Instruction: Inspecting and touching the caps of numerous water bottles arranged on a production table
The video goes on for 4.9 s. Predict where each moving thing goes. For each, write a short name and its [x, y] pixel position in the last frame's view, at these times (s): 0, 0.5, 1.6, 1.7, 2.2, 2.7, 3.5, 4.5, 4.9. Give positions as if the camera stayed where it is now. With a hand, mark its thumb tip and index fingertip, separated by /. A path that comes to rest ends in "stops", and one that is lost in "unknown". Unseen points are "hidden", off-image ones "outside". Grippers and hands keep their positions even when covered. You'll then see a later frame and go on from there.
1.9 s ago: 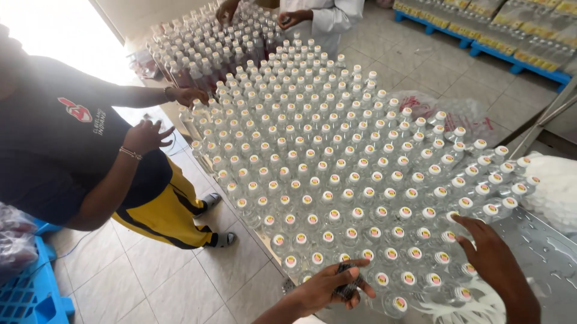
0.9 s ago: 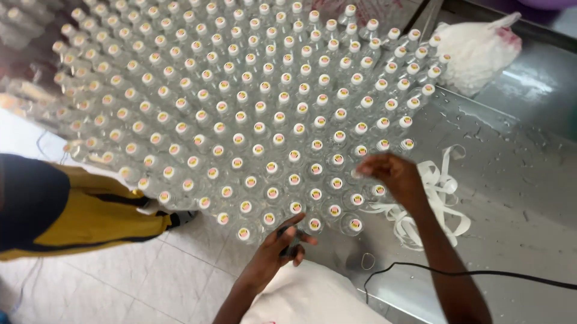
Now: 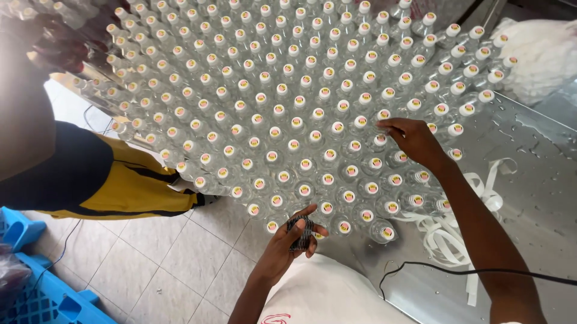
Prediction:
stack of black-printed plastic cap seals: [300, 234] [297, 232] [339, 244] [341, 244] [325, 237] [306, 225] [298, 230] [313, 291] [323, 296]
clear plastic cap seal: hidden hidden hidden hidden [363, 187] [357, 112] [362, 120] hidden hidden
left hand: [302, 220]/[315, 206] [299, 218]/[313, 204] [348, 239]/[358, 220] [352, 240]/[368, 223] [330, 227]/[347, 211] [308, 214]/[323, 198] [298, 218]/[315, 202] [318, 283]/[332, 262] [324, 289]/[342, 256]
right hand: [388, 130]/[378, 124] [382, 145]/[380, 140] [350, 236]/[344, 220] [358, 235]/[352, 219] [370, 194]/[364, 183] [360, 112]/[352, 110] [363, 128]/[350, 104] [329, 260]/[321, 245] [340, 266]/[337, 249]

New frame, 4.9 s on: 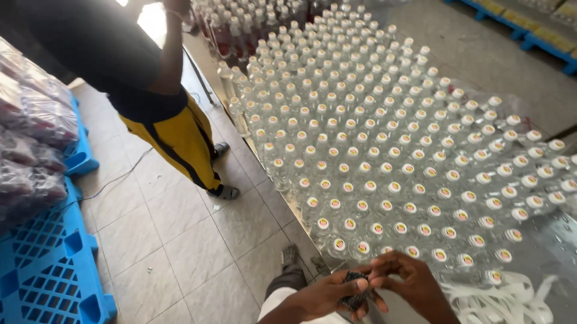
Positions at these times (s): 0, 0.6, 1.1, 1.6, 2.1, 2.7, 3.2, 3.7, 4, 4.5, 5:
stack of black-printed plastic cap seals: [355, 291] [322, 224] [346, 208] [321, 213] [343, 231] [335, 223] [320, 209] [318, 204] [326, 206] [341, 221] [336, 227]
clear plastic cap seal: hidden [428, 180] [419, 153] [416, 159] [413, 163] [404, 173] [405, 170] [407, 173] hidden hidden hidden
left hand: [363, 279]/[383, 266] [330, 212]/[347, 215] [355, 196]/[375, 204] [326, 202]/[342, 200] [347, 218]/[360, 215] [340, 211]/[353, 209] [326, 197]/[341, 193] [325, 191]/[340, 189] [332, 192]/[346, 188] [350, 212]/[365, 214] [344, 209]/[364, 207]
right hand: [372, 282]/[373, 266] [429, 183]/[438, 179] [414, 156]/[423, 147] [415, 160]/[413, 156] [413, 168]/[408, 162] [411, 179]/[399, 173] [407, 174]/[401, 168] [406, 179]/[403, 173] [399, 182]/[399, 166] [356, 234]/[354, 218] [361, 225]/[362, 215]

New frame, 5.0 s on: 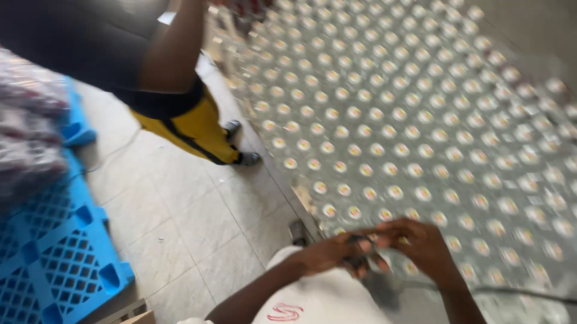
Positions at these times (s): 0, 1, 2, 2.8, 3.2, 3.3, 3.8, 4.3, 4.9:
stack of black-printed plastic cap seals: [357, 255] [340, 232] [342, 240] [349, 238] [351, 236] [354, 236] [372, 252] [340, 227] [327, 223]
clear plastic cap seal: hidden [418, 167] [410, 163] [405, 164] hidden hidden hidden hidden hidden
clear plastic cap seal: hidden hidden hidden hidden hidden hidden hidden [408, 165] [392, 162]
left hand: [368, 241]/[388, 227] [349, 221]/[361, 209] [350, 231]/[365, 217] [360, 230]/[373, 216] [360, 226]/[370, 207] [364, 228]/[373, 206] [386, 245]/[402, 234] [346, 215]/[360, 207] [332, 209]/[344, 200]
right hand: [381, 239]/[382, 226] [417, 171]/[418, 166] [417, 171]/[404, 162] [406, 174]/[400, 161] [397, 205]/[396, 186] [381, 241]/[380, 213] [386, 244]/[385, 228] [411, 168]/[410, 160] [394, 164]/[391, 158]

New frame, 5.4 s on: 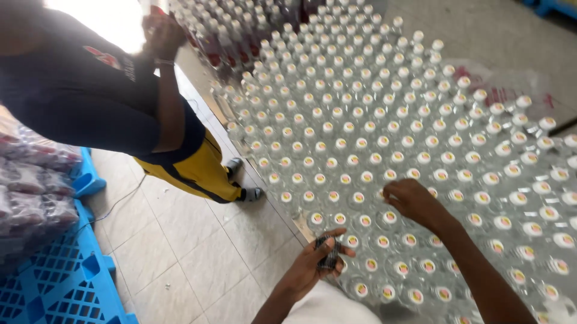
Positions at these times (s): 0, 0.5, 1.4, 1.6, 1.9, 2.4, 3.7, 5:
stack of black-printed plastic cap seals: [326, 253] [327, 256] [357, 276] [359, 273] [341, 259] [314, 248] [301, 254] outside
clear plastic cap seal: hidden hidden hidden hidden [385, 212] [366, 175] hidden hidden
left hand: [331, 240]/[345, 232] [331, 244]/[346, 235] [367, 266]/[386, 250] [370, 262]/[387, 249] [347, 247]/[361, 237] [315, 235]/[330, 225] [302, 241]/[319, 231] outside
right hand: [385, 203]/[387, 199] [395, 209]/[377, 196] [372, 267]/[371, 254] [381, 264]/[378, 245] [389, 214]/[386, 202] [369, 171]/[365, 170] [379, 187]/[372, 173] outside

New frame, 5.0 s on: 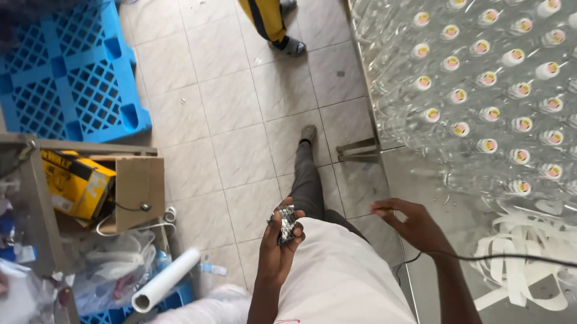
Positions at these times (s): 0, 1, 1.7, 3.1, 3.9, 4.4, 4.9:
stack of black-printed plastic cap seals: [285, 224] [247, 117] outside outside outside outside outside
left hand: [276, 214]/[290, 201] [250, 103]/[265, 97] outside outside outside outside outside
right hand: [382, 215]/[375, 209] [322, 84]/[317, 85] outside outside outside outside outside

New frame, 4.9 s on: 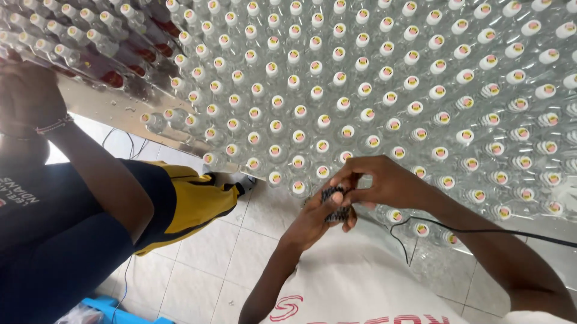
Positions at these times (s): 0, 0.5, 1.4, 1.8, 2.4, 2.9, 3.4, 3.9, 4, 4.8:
stack of black-printed plastic cap seals: [335, 204] [323, 205] [297, 202] [300, 205] [296, 203] [297, 200] [299, 197] [307, 196] [309, 194] [300, 201]
clear plastic cap seal: hidden [335, 176] [342, 143] [342, 145] [343, 142] [344, 152] [346, 156] [337, 158] [334, 156] [316, 138]
left hand: [340, 191]/[354, 177] [326, 195]/[342, 176] [293, 194]/[306, 173] [297, 195]/[310, 175] [293, 194]/[305, 173] [295, 191]/[307, 171] [299, 188]/[313, 168] [305, 183]/[316, 166] [309, 185]/[320, 165] [301, 191]/[309, 169]
right hand: [342, 204]/[336, 184] [344, 182]/[334, 170] [343, 148]/[335, 141] [341, 146]/[340, 140] [343, 142]/[340, 137] [350, 151]/[341, 147] [374, 162]/[342, 159] [354, 167]/[340, 161] [344, 175]/[336, 163] [316, 137]/[312, 133]

